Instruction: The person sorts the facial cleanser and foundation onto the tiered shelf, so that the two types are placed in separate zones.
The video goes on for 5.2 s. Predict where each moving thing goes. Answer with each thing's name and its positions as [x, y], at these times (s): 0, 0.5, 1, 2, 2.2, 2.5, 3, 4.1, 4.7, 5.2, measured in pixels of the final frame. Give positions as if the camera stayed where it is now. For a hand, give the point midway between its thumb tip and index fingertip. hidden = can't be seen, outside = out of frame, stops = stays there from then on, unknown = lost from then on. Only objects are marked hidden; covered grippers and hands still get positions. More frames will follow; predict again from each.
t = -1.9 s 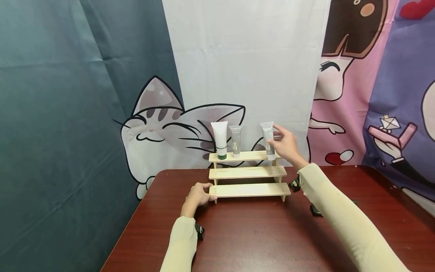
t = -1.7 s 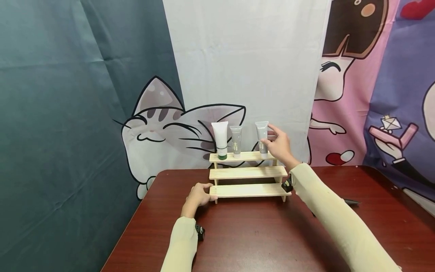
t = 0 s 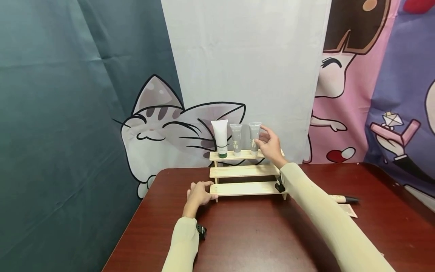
beige BB cream tube with black cap: [341, 211] [341, 211] [341, 211] [341, 211] [341, 211] [341, 211] [341, 211] [335, 211] [333, 210] [328, 210]
right hand: [258, 132] [264, 136] [281, 145] [310, 170] [315, 176] [324, 186] [335, 199] [346, 213] [343, 212] [339, 208]

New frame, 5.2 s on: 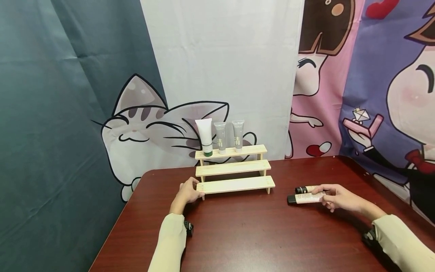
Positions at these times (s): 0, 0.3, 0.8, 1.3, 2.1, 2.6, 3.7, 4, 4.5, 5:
beige BB cream tube with black cap: [306, 199] [304, 192] [300, 188] [298, 187] [290, 176] [278, 172] [242, 164] [234, 162] [225, 160] [217, 159]
right hand: [317, 198] [314, 194] [307, 183] [301, 183] [293, 169] [282, 164] [244, 154] [237, 152] [228, 151] [219, 150]

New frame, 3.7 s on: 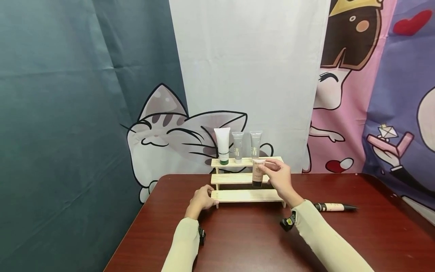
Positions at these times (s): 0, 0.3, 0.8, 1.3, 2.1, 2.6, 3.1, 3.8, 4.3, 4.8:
beige BB cream tube with black cap: [258, 173] [250, 171] [242, 168] [233, 167] stops
right hand: [261, 163] [253, 161] [244, 159] [235, 158] [235, 160] [236, 161] [237, 162] [251, 165] [268, 169] [285, 173]

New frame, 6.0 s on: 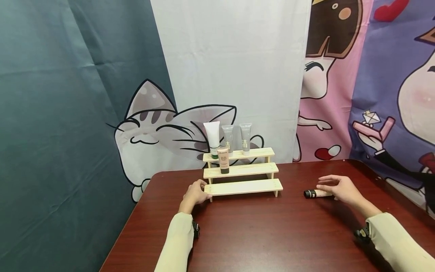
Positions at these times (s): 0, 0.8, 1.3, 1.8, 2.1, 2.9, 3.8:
black and beige foundation tube: [323, 193] [324, 193] [323, 195] [314, 183] [310, 179] [287, 167] [255, 156]
right hand: [319, 184] [335, 191] [339, 197] [328, 182] [319, 174] [292, 158] [257, 146]

